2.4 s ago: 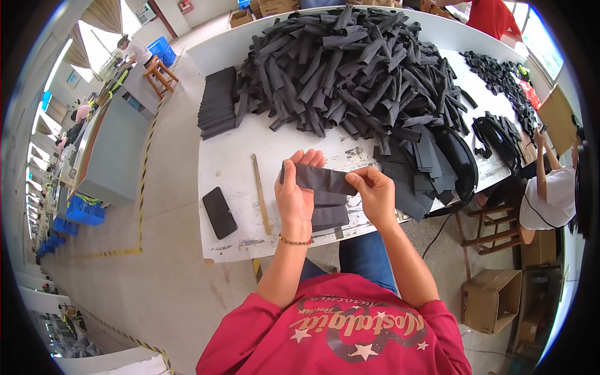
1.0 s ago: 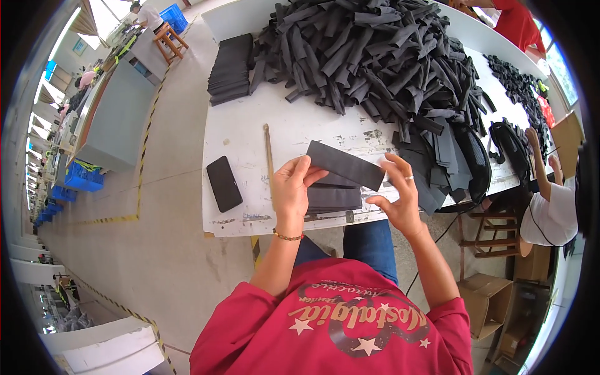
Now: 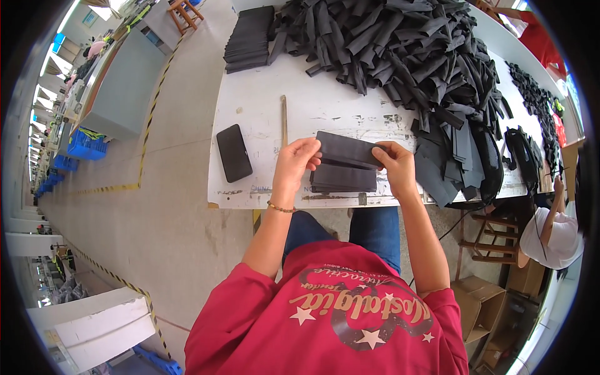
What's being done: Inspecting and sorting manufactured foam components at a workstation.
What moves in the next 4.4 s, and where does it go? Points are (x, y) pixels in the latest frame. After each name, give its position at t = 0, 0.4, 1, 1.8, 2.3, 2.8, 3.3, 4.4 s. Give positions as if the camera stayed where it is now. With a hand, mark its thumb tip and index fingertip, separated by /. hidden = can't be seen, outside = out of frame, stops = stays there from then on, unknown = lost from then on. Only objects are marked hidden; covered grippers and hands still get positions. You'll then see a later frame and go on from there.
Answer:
dark gray fabric sleeve: (349, 151) (348, 152) (364, 152) stops
dark gray fabric sleeve: hidden hidden hidden (403, 97) (394, 114) (379, 116) (362, 120) (379, 130)
flat dark foam insert: hidden hidden hidden (421, 173) (398, 163) (389, 172) (413, 154) (422, 158)
left hand: (316, 143)/(317, 142) (318, 148)/(318, 144) (323, 139)/(314, 128) (409, 100)/(405, 101) (406, 117)/(400, 114) (388, 112)/(387, 114) (371, 111)/(373, 116) (386, 120)/(388, 123)
right hand: (374, 150)/(374, 145) (374, 150)/(372, 146) (389, 161)/(398, 156) (424, 189)/(425, 179) (408, 147)/(411, 146) (400, 153)/(402, 148) (413, 160)/(426, 152) (428, 168)/(427, 157)

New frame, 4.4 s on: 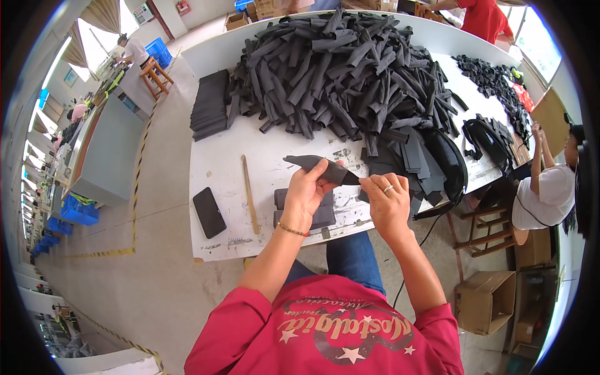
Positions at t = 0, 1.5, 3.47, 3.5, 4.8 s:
dark gray fabric sleeve: (322, 169) (314, 167) (303, 175) stops
left hand: (325, 158)/(329, 160) (337, 170)/(333, 165) (313, 166)/(328, 163) (312, 166)/(328, 163) (292, 154)/(306, 151)
right hand: (370, 190)/(365, 181) (348, 192)/(350, 176) (339, 202)/(342, 199) stops

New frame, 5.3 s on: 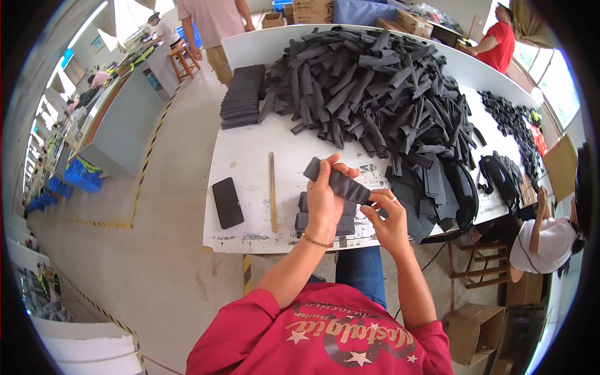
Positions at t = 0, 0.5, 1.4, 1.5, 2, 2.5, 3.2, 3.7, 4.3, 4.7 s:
dark gray fabric sleeve: (339, 183) (351, 178) (334, 163) (342, 166) (347, 175) (345, 181) (327, 203) (317, 204) stops
dark gray fabric sleeve: hidden hidden hidden hidden hidden hidden hidden hidden (366, 147) (329, 158)
left hand: (322, 160)/(337, 156) (318, 158)/(332, 154) (297, 142)/(309, 136) (303, 143)/(319, 137) (330, 174)/(333, 176) (350, 196)/(354, 199) (310, 203)/(301, 201) (367, 134)/(366, 141) (364, 146)/(365, 144) (330, 158)/(331, 159)
right hand: (363, 209)/(370, 202) (369, 190)/(365, 194) (353, 188)/(363, 178) (349, 188)/(355, 179) (378, 194)/(382, 180) (369, 197)/(364, 195) (351, 203)/(355, 197) (394, 227)/(403, 212) (395, 237)/(398, 225) (406, 211)/(404, 197)

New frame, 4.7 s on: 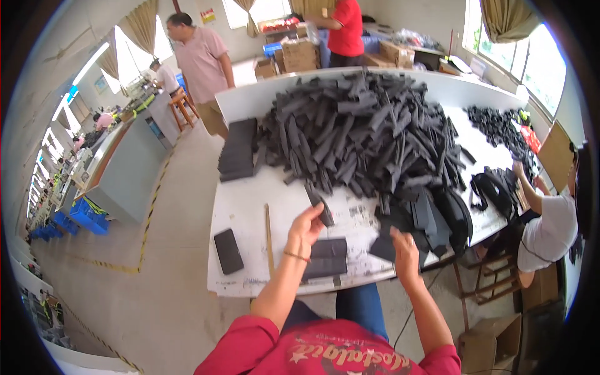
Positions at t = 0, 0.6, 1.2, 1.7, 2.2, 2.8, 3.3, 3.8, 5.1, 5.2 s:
dark gray fabric sleeve: (319, 204) (325, 215) (335, 221) (329, 226) (326, 226) (328, 230) (324, 231) (323, 231) (330, 235) (329, 234)
flat dark foam insert: (385, 249) (354, 248) (368, 237) hidden hidden hidden hidden hidden hidden hidden
left hand: (319, 204)/(321, 204) (327, 207)/(328, 209) (341, 215)/(339, 214) (352, 227)/(362, 230) (346, 228)/(359, 228) (333, 219)/(346, 216) (330, 223)/(344, 218) (330, 224)/(343, 219) (307, 223)/(318, 226) (311, 225)/(318, 228)
right hand: (397, 245)/(394, 233) (359, 260)/(361, 243) (370, 245)/(368, 232) (349, 255)/(356, 245) (353, 252)/(355, 249) stops

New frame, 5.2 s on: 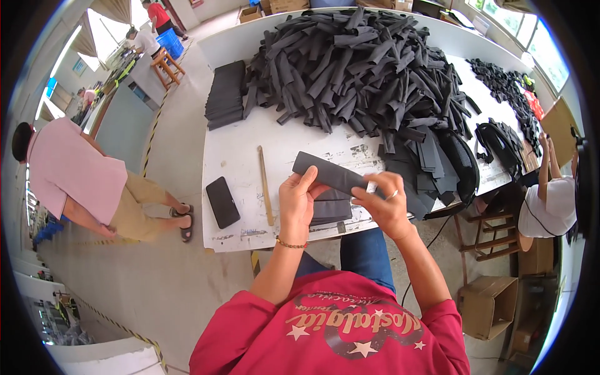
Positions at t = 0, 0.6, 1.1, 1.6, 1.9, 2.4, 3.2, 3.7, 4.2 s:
dark gray fabric sleeve: (331, 174) (317, 210) (300, 213) stops
dark gray fabric sleeve: hidden hidden hidden (324, 123) (309, 134) (323, 146) (339, 155) (344, 159) (331, 162)
flat dark foam insert: hidden hidden (395, 195) (391, 203) (383, 219) (380, 192) (367, 176) (376, 175) hidden
curled dark gray fabric sleeve: hidden hidden hidden hidden (306, 126) (316, 136) (321, 142) stops
left hand: (310, 166)/(318, 168) (295, 200)/(293, 202) (314, 128)/(312, 131) (321, 121)/(319, 123) (307, 132)/(304, 135) (319, 141)/(323, 143) (341, 149)/(343, 149) (352, 159)/(350, 152) (352, 159)/(359, 157)
right hand: (359, 199)/(361, 185) (347, 201)/(349, 200) (393, 207)/(397, 195) (385, 216)/(387, 201) (376, 235)/(380, 216) (372, 204)/(387, 196) (372, 186)/(375, 175) (374, 181)/(377, 169) (357, 193)/(365, 180)

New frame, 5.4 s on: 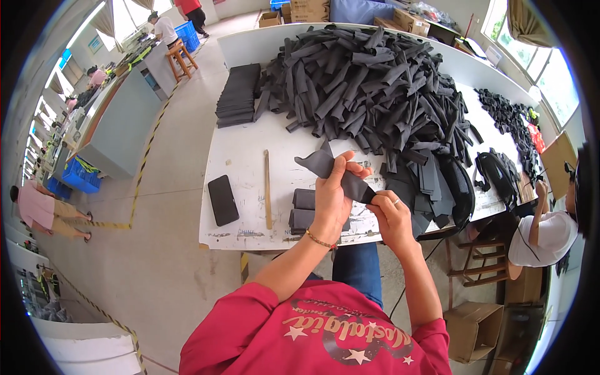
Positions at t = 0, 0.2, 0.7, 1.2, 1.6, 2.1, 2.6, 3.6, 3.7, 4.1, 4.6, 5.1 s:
dark gray fabric sleeve: (337, 174) (335, 177) (330, 179) (348, 196) (361, 197) (348, 198) (338, 205) (336, 206) (336, 206) (333, 205) (336, 211) (339, 214)
left hand: (340, 157)/(351, 153) (336, 160)/(346, 156) (334, 163)/(349, 159) (363, 205)/(371, 210) (370, 213)/(375, 220) (363, 214)/(371, 221) (350, 220)/(356, 227) (347, 226)/(354, 223) (346, 226)/(353, 221) (346, 223)/(353, 228) (347, 230)/(351, 237) (349, 229)/(353, 238)
right hand: (370, 207)/(374, 204) (366, 207)/(370, 204) (362, 210)/(365, 208) (376, 188)/(380, 178) (387, 175)/(380, 171) (401, 172)/(399, 162) (394, 179)/(392, 169) (354, 183)/(344, 191) (355, 183)/(343, 191) (363, 179)/(363, 158) (357, 188)/(347, 186) (363, 210)/(361, 202)

